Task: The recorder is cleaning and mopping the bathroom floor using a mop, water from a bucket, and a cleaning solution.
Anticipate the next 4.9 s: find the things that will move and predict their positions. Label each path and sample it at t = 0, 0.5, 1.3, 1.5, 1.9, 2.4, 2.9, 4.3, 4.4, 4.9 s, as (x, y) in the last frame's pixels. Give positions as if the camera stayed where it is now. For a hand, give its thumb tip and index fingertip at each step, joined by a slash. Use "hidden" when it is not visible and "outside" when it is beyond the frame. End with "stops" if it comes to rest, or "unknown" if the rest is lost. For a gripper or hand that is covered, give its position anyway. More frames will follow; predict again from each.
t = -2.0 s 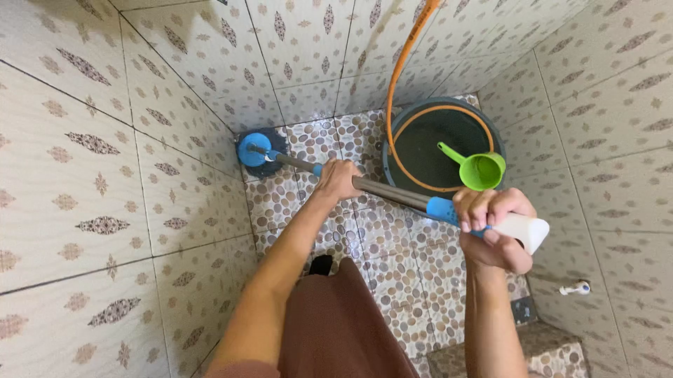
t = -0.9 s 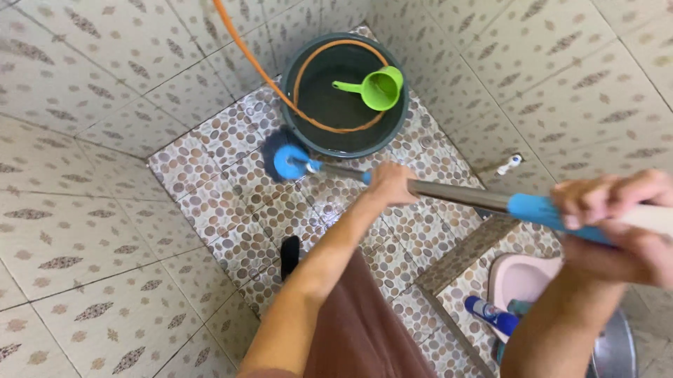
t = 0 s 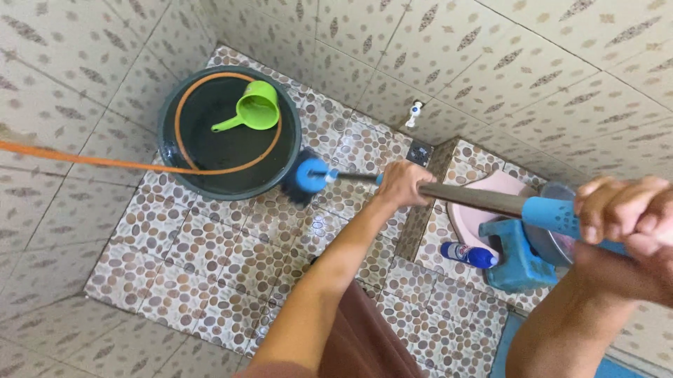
blue-headed mop with steel handle: (429, 189) (432, 173) (435, 188) (468, 164) (458, 181) (404, 224) (550, 199) (526, 113) (563, 97) (521, 71)
left hand: (432, 188)/(423, 191) (436, 187)/(431, 178) (428, 191)/(427, 188) (458, 170)/(452, 167) (445, 186)/(439, 188) (395, 223)/(381, 221) (520, 203)/(512, 198) (526, 119)/(503, 108) (520, 106)/(495, 99) (510, 83)/(490, 67)
right hand: (640, 236)/(637, 236) (656, 159)/(644, 184) (649, 186)/(644, 181) (668, 198)/outside outside (572, 205)/(552, 198) outside unknown

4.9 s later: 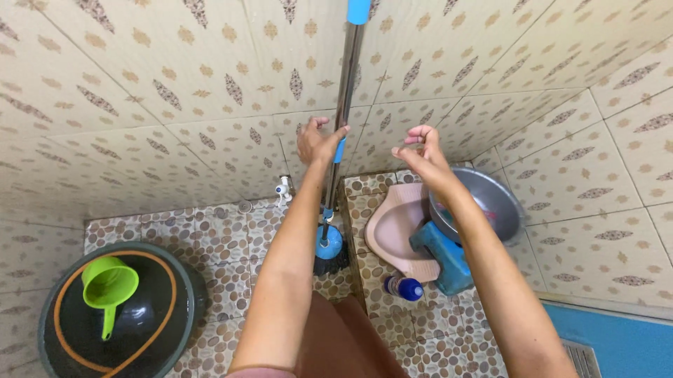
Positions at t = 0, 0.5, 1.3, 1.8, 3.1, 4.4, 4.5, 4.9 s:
blue-headed mop with steel handle: (342, 121) (345, 124) (283, 133) (310, 131) (352, 157) stops
blue door: (615, 344) (615, 344) (615, 344) (615, 344) (615, 344) outside outside (658, 290)
left hand: (347, 129)/(326, 122) (357, 134)/(353, 133) (301, 133)/(292, 135) (323, 130)/(313, 129) (461, 206)/(458, 203) (458, 225)/(456, 222) (442, 227)/(441, 224) (388, 236)/(386, 233)
right hand: (398, 151)/(411, 129) (396, 154)/(409, 134) (325, 139)/(341, 121) (355, 148)/(368, 134) (573, 247)/(600, 246) (571, 232)/(590, 218) (565, 233)/(572, 216) (582, 250)/(586, 230)

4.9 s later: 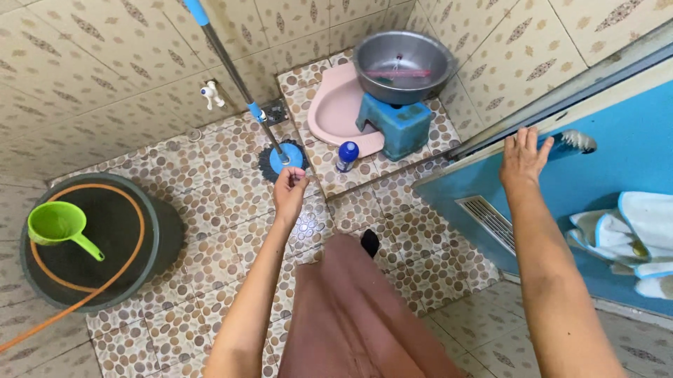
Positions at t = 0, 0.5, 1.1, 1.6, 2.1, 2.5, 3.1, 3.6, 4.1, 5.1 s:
blue cleaning solution bottle: (346, 156) (346, 156) (346, 174) (280, 204) (206, 241) (209, 239) (207, 224) (196, 215) (186, 205) (216, 197)
blue door: (573, 184) (425, 238) stops
left hand: (307, 177)/(304, 174) (299, 204)/(296, 202) (304, 217)/(303, 220) (307, 236)/(283, 213) (238, 240)/(233, 232) (229, 227)/(245, 231) (232, 212)/(248, 213) (219, 205)/(234, 206) (206, 198)/(220, 199) (248, 201)/(248, 203)
right hand: (508, 156)/(511, 136) (381, 198)/(400, 172) (357, 189)/(373, 168) (313, 218)/(307, 189) (224, 223)/(238, 213) (229, 246)/(244, 238) (222, 229)/(243, 221) (213, 223)/(218, 226) (199, 213)/(216, 206) (274, 181)/(280, 177)

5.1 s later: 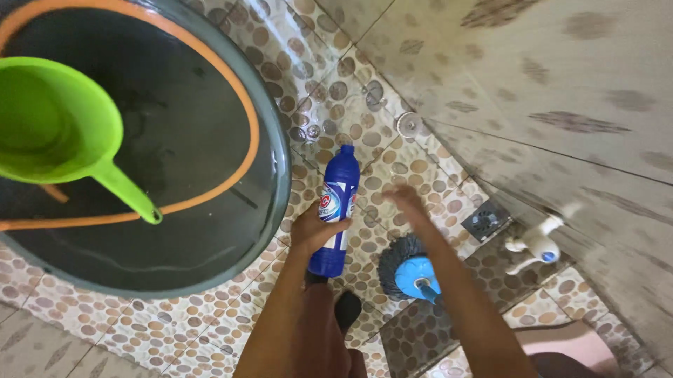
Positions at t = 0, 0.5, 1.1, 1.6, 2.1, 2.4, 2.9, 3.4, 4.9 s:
blue cleaning solution bottle: (334, 212) (337, 188) (360, 207) (426, 304) (465, 357) (456, 336) (443, 356) outside outside
small round metal drain cover: (409, 125) (412, 117) (404, 177) (462, 262) (459, 307) (465, 307) (435, 321) stops
left hand: (349, 224)/(334, 207) (348, 221)/(330, 204) (354, 232)/(334, 216) (380, 286)/(364, 260) (404, 324)/(386, 292) (398, 317)/(382, 289) (408, 325)/(383, 300) (413, 342)/(382, 321) (258, 349)/(250, 342)
right hand: (385, 196)/(388, 188) (403, 133)/(437, 124) (398, 175)/(397, 184) (445, 243)/(428, 242) (451, 295)/(433, 287) (459, 302)/(446, 310) (415, 299)/(396, 290) (416, 312)/(391, 303) (254, 327)/(251, 320)

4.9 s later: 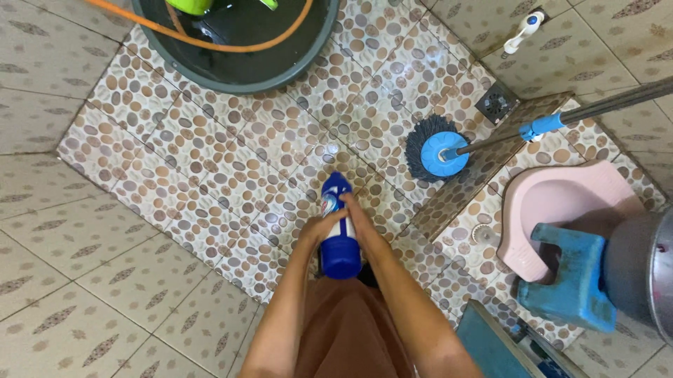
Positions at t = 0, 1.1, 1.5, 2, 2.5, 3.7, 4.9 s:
blue-headed mop with steel handle: (573, 114) (573, 114) (573, 114) (573, 114) (573, 114) outside (527, 48)
blue cleaning solution bottle: (339, 226) (494, 213) (613, 153) (659, 94) (623, 93) stops
left hand: (348, 212)/(338, 223) (467, 236)/(446, 209) (533, 187)/(511, 152) (506, 141)/(495, 123) (488, 142)/(480, 128) outside (587, 112)/(580, 101)
right hand: (343, 195)/(337, 204) (452, 210)/(457, 198) (538, 160)/(568, 156) (595, 103)/(639, 111) (577, 124)/(615, 130) unknown

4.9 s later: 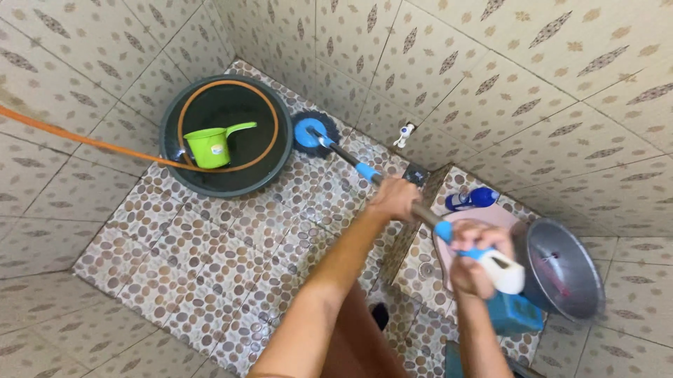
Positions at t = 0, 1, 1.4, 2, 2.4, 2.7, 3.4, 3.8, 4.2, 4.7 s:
blue-headed mop with steel handle: (381, 183) (368, 191) (347, 180) (367, 191) (349, 175) (357, 197) (328, 119) (335, 104) (368, 114) (298, 99)
left hand: (415, 213)/(411, 207) (407, 208)/(399, 208) (371, 194)/(368, 194) (393, 212)/(388, 213) (368, 190)/(364, 190) (387, 212)/(381, 212) (350, 132)/(346, 133) (363, 115)/(358, 111) (388, 129)/(394, 116) (320, 124)/(320, 117)
right hand: (462, 254)/(476, 245) (450, 278)/(464, 275) (385, 249)/(392, 249) (426, 269)/(433, 263) (387, 231)/(397, 238) (409, 267)/(419, 268) (373, 149)/(380, 145) (392, 114)/(397, 106) (517, 109)/(486, 111) (372, 110)/(361, 113)

